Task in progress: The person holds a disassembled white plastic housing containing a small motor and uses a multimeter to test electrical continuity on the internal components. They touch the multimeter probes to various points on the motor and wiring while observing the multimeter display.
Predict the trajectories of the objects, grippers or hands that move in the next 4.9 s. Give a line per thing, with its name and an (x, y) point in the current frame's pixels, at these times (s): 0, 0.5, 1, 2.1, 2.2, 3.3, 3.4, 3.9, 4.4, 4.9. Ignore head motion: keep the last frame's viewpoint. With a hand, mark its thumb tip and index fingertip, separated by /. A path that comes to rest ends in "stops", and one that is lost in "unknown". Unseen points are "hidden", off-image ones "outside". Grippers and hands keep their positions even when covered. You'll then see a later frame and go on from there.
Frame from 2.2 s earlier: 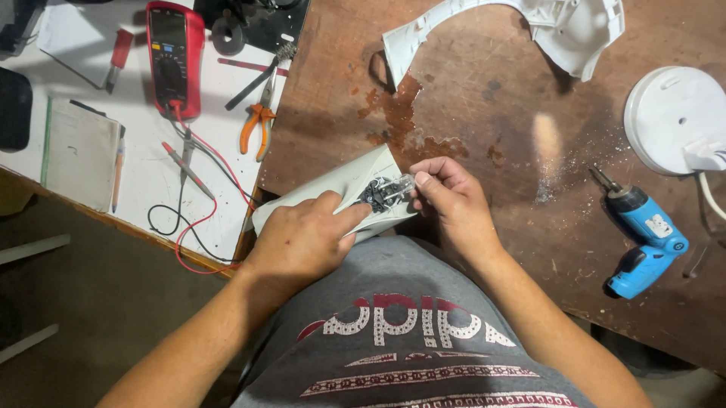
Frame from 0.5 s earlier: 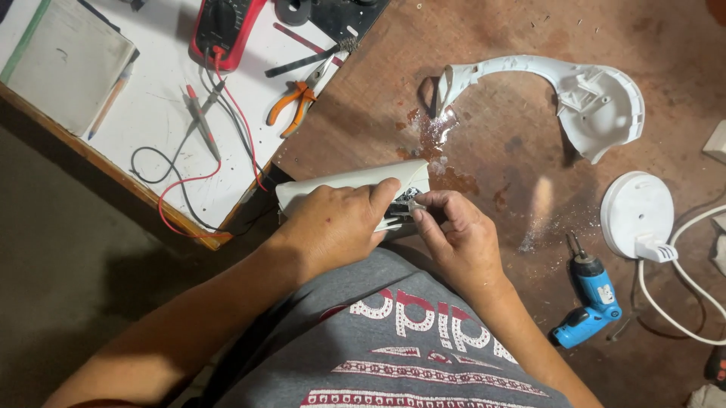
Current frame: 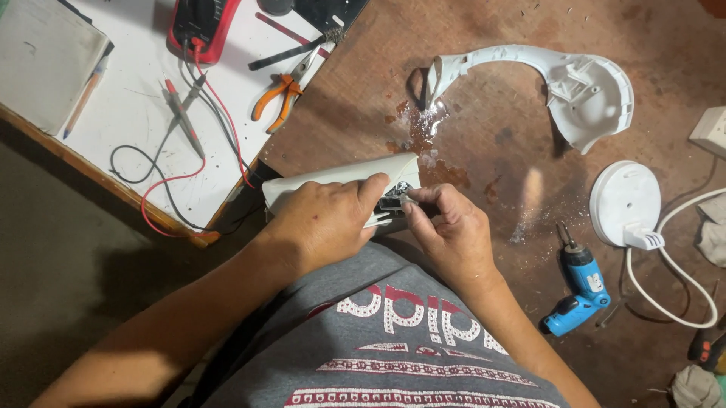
left hand: (365, 218)/(376, 181) (365, 219)/(375, 184) (366, 217)/(369, 190) (365, 217)/(369, 188) (366, 215)/(369, 186) (366, 221)/(372, 199) stops
right hand: (406, 206)/(413, 195) (402, 208)/(406, 196) (404, 209)/(409, 195) (415, 199)/(419, 189) (414, 200)/(419, 191) (413, 218)/(418, 208) (412, 219)/(417, 210) (412, 217)/(415, 207) (404, 222)/(408, 216) (401, 212)/(402, 207)

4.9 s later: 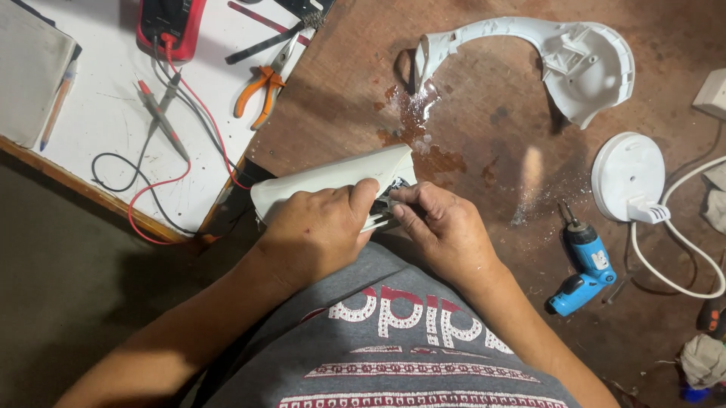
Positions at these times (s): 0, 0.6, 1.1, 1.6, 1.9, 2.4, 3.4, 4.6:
left hand: (362, 221)/(363, 197) (360, 221)/(362, 187) (361, 220)/(365, 184) (370, 225)/(367, 179) (375, 228)/(372, 177) (379, 218)/(388, 197) (388, 231)/(375, 179) (388, 221)/(373, 170)
right hand: (395, 205)/(395, 200) (394, 204)/(388, 194) (385, 205)/(389, 199) (395, 201)/(395, 189) (392, 210)/(389, 199) (427, 212)/(421, 194) (434, 227)/(428, 205) (402, 193)/(398, 178)

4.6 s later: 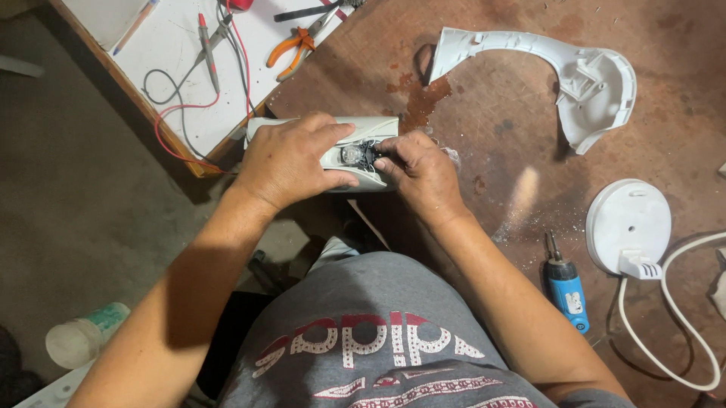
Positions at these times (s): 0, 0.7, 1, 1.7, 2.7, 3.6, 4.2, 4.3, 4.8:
white plastic appliance housing with internal mechanism: (324, 153) (326, 154) (327, 155) (328, 157) (343, 166) (350, 167) (363, 151) (367, 157) (369, 174)
red-lead multimeter probe: (209, 53) (209, 53) (209, 53) (209, 53) (209, 53) (189, 23) (318, 85) (319, 87) (307, 91)
black-lead multimeter probe: (212, 41) (212, 41) (212, 41) (212, 41) (212, 41) (199, 17) (332, 81) (334, 83) (324, 84)
left hand: (354, 181)/(352, 129) (355, 188)/(351, 137) (355, 190)/(350, 139) (353, 194)/(349, 143) (334, 202)/(338, 143) (199, 28)/(190, 38) (318, 88)/(298, 97) (316, 91)/(299, 101) (305, 86)/(312, 113)
right hand: (377, 163)/(377, 149) (389, 161)/(389, 154) (387, 164)/(387, 159) (396, 171)/(398, 164) (420, 215)/(425, 204) (429, 147)/(440, 141) (382, 113)/(392, 103) (394, 122)/(400, 111) (379, 108)/(377, 120)

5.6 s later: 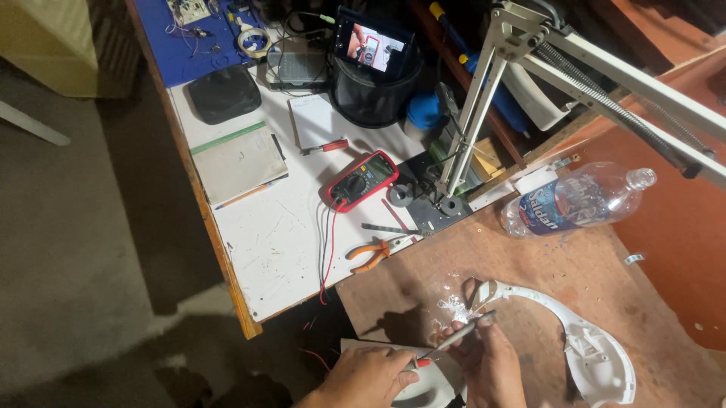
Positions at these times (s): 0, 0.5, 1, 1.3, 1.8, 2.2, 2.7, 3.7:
white plastic appliance housing with internal mechanism: (406, 374) (408, 384) (404, 390) (390, 381) (392, 383) (391, 388) (391, 385) (390, 378)
red-lead multimeter probe: (406, 366) (399, 389) (398, 386) (397, 362) (450, 351) (470, 344) (469, 338) (468, 334)
black-lead multimeter probe: (456, 337) (608, 383) outside (505, 393) (503, 387) (512, 391) outside outside
left hand: (415, 381)/(406, 360) (401, 394)/(414, 380) (393, 392)/(416, 378) (393, 379)/(414, 362) (463, 387)/(464, 375) (480, 381)/(480, 369) (474, 377)/(478, 371) (468, 370)/(470, 365)
right hand: (481, 319)/(470, 324) (616, 379)/(619, 363) (538, 405)/(504, 407) (498, 389)/(484, 367) (486, 377)/(481, 358) (514, 383)/(490, 366) outside outside/(479, 407)

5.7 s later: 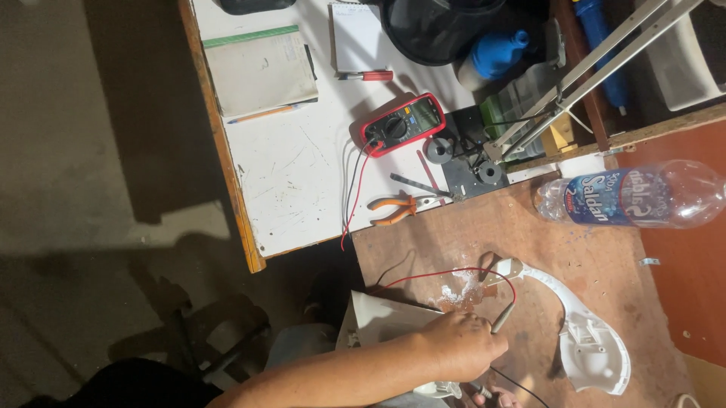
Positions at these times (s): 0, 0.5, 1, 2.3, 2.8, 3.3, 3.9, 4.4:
white plastic appliance housing with internal mechanism: (395, 334) (395, 334) (395, 334) (394, 337) (395, 337) (397, 337) (415, 335) (401, 334)
red digital multimeter: (403, 125) (403, 125) (403, 125) (393, 148) (375, 149) (360, 177) stops
red-lead multimeter probe: (500, 322) (500, 321) (492, 318) (344, 144) (309, 141) (286, 191) (424, 266) (419, 279)
black-lead multimeter probe: hidden hidden (506, 399) (481, 377) (481, 378) (482, 379) (485, 367) (480, 360)
left hand: (483, 354)/(488, 348) (477, 352)/(484, 349) (478, 354)/(488, 354) (363, 171)/(369, 142) (359, 166)/(345, 152) (345, 211)/(327, 200) (424, 312)/(439, 260) (446, 318)/(448, 321)

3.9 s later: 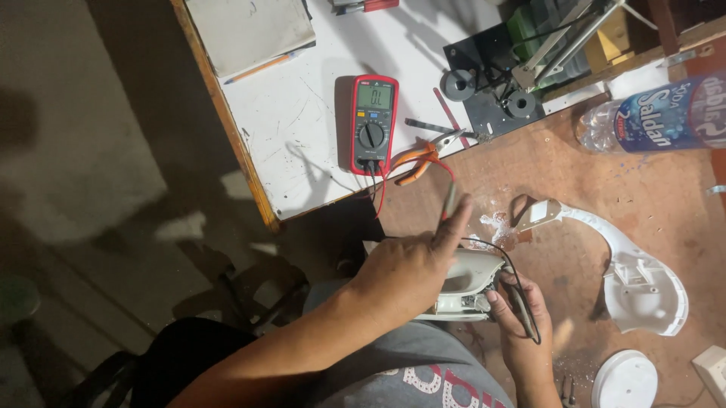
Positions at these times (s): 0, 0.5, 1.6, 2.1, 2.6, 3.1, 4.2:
white plastic appliance housing with internal mechanism: (445, 281) (430, 282) (435, 274) (431, 276) stops
red-lead multimeter probe: (448, 210) (439, 224) (491, 283) (488, 295) (495, 292) stops
black-lead multimeter probe: (521, 309) (515, 302) (528, 359) (524, 350) stops
left hand: (451, 258)/(464, 202) (471, 263)/(474, 267) (502, 298)/(501, 287) (494, 301)/(493, 294) (492, 299)/(480, 293) (499, 302)/(491, 294) (500, 300)/(488, 297)
right hand: (491, 296)/(505, 279) (484, 288)/(496, 271) (514, 331)/(512, 320) (503, 326)/(507, 317) (502, 329)/(501, 320) (503, 332)/(501, 324) (496, 333)/(498, 325)

